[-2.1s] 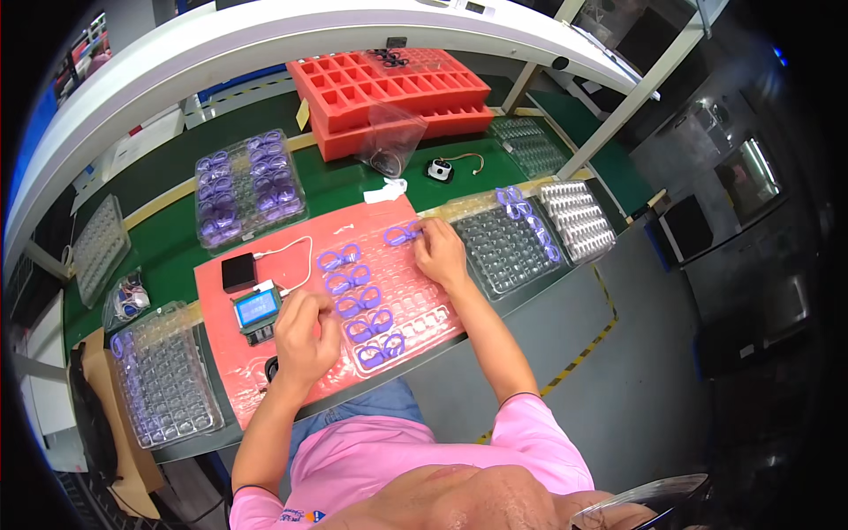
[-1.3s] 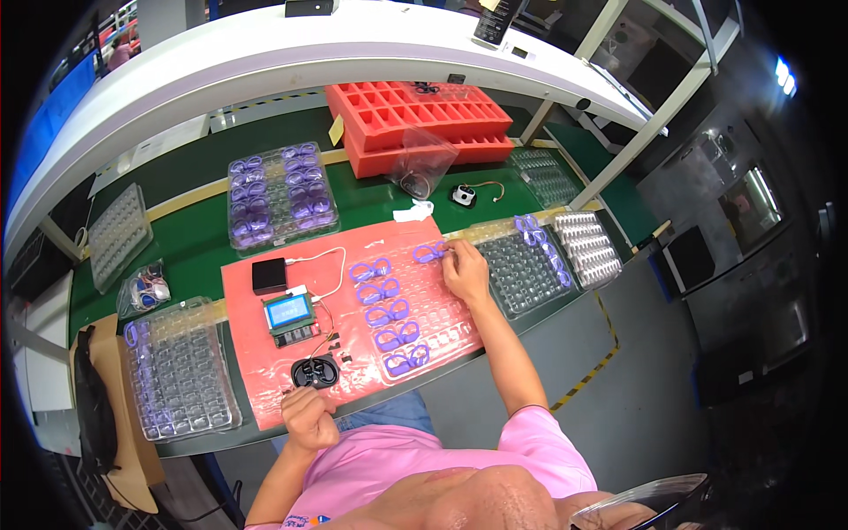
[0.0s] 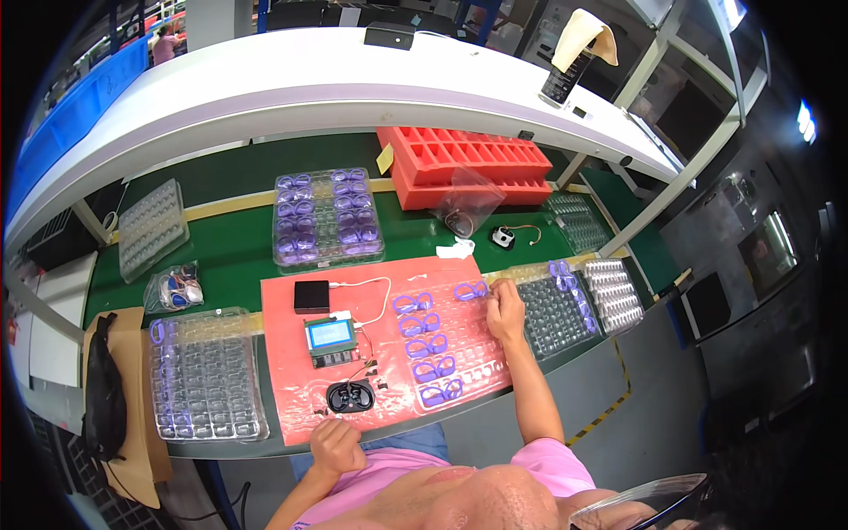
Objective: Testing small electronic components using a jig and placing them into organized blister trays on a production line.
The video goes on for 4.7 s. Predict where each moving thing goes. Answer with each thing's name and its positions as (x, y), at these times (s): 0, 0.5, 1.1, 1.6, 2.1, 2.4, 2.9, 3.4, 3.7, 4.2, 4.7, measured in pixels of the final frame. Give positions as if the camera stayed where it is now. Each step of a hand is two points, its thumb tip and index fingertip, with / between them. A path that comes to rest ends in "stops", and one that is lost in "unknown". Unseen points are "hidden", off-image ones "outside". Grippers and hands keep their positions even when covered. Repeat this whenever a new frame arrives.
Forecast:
purple ear-hook earbud: (560, 282) (560, 282) (560, 282) (560, 282) (560, 282) (560, 282) (560, 282) (564, 280) (579, 280) (564, 263) (497, 285)
left hand: (352, 443)/(351, 442) (355, 443)/(352, 443) (356, 444)/(352, 444) (364, 441)/(360, 441) (364, 441)/(361, 440) (364, 441)/(359, 441) (355, 445)/(352, 446) (345, 442)/(344, 444) (304, 430)/(304, 429) (160, 353)/(153, 340) (162, 329)/(157, 315)
right hand: (494, 296)/(496, 295) (492, 293)/(496, 291) (491, 295)/(491, 292) (498, 290)/(498, 286) (499, 285)/(498, 282) (499, 283)/(499, 279) (494, 279)/(499, 277) (574, 278)/(575, 273) (578, 287)/(582, 278) (574, 256)/(579, 253) (509, 281)/(509, 273)

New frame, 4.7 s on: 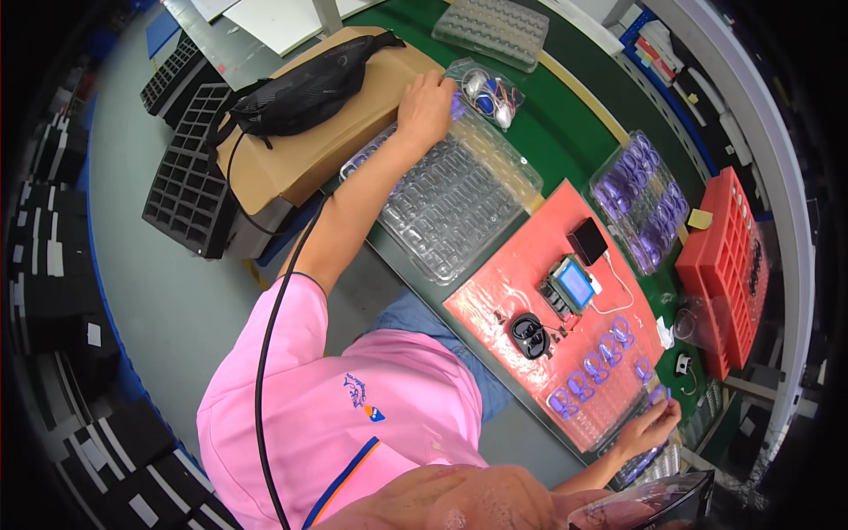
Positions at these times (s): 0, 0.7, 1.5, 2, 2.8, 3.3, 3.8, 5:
purple ear-hook earbud: (659, 395) (543, 340) (539, 341) (534, 339) (532, 340) (535, 344) (537, 348) (630, 388)
purple ear-hook earbud: (454, 105) (531, 294) (519, 328) (515, 332) (514, 333) (515, 336) (515, 325) (621, 377)
left hand: (441, 103)/(450, 90) (526, 280)/(534, 276) (512, 332)/(530, 319) (508, 339)/(529, 321) (505, 342)/(527, 322) (507, 343)/(527, 327) (506, 330)/(523, 319) (615, 374)/(628, 372)
right hand: (664, 403)/(669, 399) (547, 347)/(552, 340) (530, 345)/(543, 332) (521, 343)/(534, 330) (520, 343)/(532, 333) (522, 343)/(535, 335) (528, 346)/(544, 342) (619, 391)/(629, 387)

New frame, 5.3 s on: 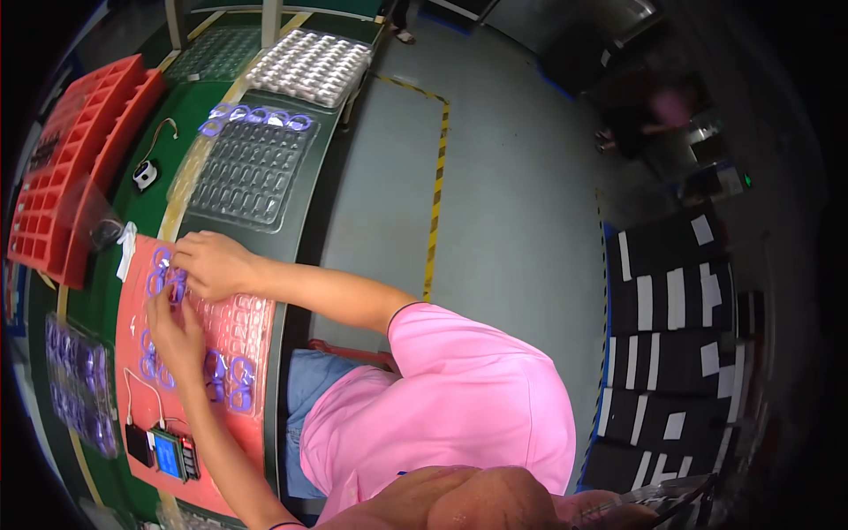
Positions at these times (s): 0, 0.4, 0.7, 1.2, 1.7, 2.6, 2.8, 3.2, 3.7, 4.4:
purple ear-hook earbud: (211, 127) (211, 127) (211, 127) (211, 127) (220, 122) (155, 233) (166, 344) (201, 403) (199, 404) (194, 433)
clear plastic blister tray: outside outside outside outside outside outside outside outside outside (159, 497)
left hand: (180, 299)/(170, 284) (168, 347)/(158, 332) (186, 420)/(176, 409) (218, 512)/(216, 506) outside outside outside (256, 520)/outside outside (248, 519)/(246, 529)
right hand: (192, 280)/(180, 265) (191, 275)/(185, 261) (192, 269)/(189, 255) (200, 228)/(207, 228) (225, 114)/(212, 109) (152, 219)/(144, 208) (155, 331)/(147, 326) (190, 399)/(185, 401) (188, 397)/(178, 397) (129, 425)/(89, 391)

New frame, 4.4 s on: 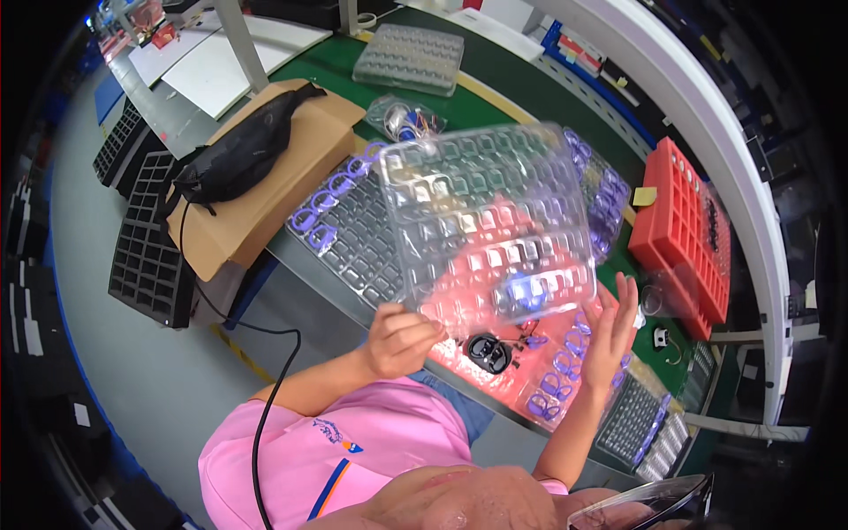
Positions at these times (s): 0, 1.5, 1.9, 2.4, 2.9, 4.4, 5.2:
clear plastic blister tray: (486, 225) (438, 237) (510, 188) (470, 66) (412, 52) stops
purple ear-hook earbud: (322, 237) (322, 237) (322, 237) (322, 237) (322, 237) (324, 240) (396, 279)
left hand: (433, 331)/(438, 333) (346, 246)/(366, 232) (317, 243)/(330, 236) (337, 265)/(322, 260) (337, 269)/(320, 264) (317, 238)/(319, 227) (379, 269)/(381, 258)
right hand: (590, 306)/(624, 278) (541, 265)/(575, 231) (567, 227)/(564, 216) (481, 80)/(477, 82) (411, 67)/(407, 75) (512, 320)/(515, 309) (574, 372)/(579, 368)

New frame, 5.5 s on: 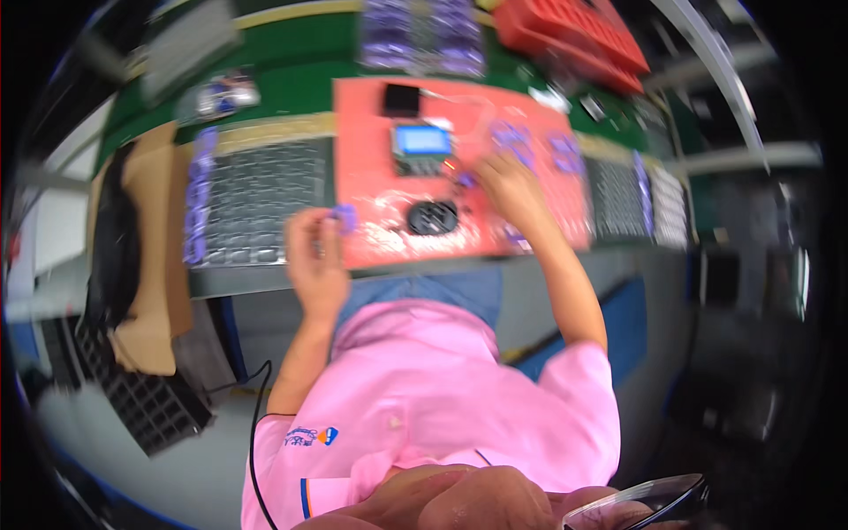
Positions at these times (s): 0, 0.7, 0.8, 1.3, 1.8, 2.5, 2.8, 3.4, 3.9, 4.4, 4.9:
purple ear-hook earbud: (466, 179) (454, 216) (454, 217) (451, 223) (448, 219) (445, 221) (449, 214) (452, 213) (457, 223) (445, 225) (443, 227)
purple ear-hook earbud: (343, 217) (432, 215) (434, 215) (438, 221) (434, 221) (433, 220) (437, 216) (440, 216) (445, 225) (430, 219) (430, 224)
left hand: (330, 222)/(329, 212) (422, 209)/(417, 201) (426, 210)/(421, 200) (427, 219)/(421, 203) (434, 227)/(429, 207) (433, 225)/(430, 205) (440, 223)/(435, 203) (440, 224)/(436, 204) (442, 234)/(439, 217) (426, 233)/(424, 213) (429, 242)/(426, 215)
right hand: (487, 180)/(479, 170) (464, 212)/(463, 202) (464, 211)/(464, 201) (456, 211)/(453, 202) (449, 214)/(447, 204) (450, 215)/(448, 204) (449, 215)/(448, 201) (448, 216)/(449, 201) (453, 224)/(455, 210) (438, 228)/(441, 211) (444, 234)/(443, 216)

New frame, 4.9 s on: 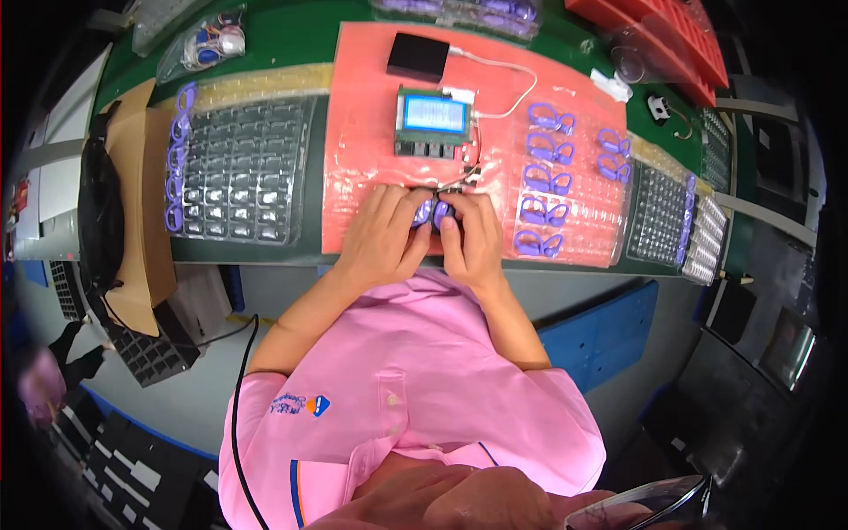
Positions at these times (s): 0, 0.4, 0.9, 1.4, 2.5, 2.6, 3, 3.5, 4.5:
purple ear-hook earbud: (424, 212) (423, 211) (418, 214) (422, 211) (427, 208) (418, 210) (412, 198) (414, 199) (423, 204)
left hand: (424, 226)/(424, 194) (423, 226)/(426, 192) (420, 221)/(420, 194) (422, 224)/(421, 188) (413, 221)/(418, 204) (409, 219)/(413, 205) (409, 212)/(412, 199) (408, 205)/(411, 193) (418, 218)/(419, 190)

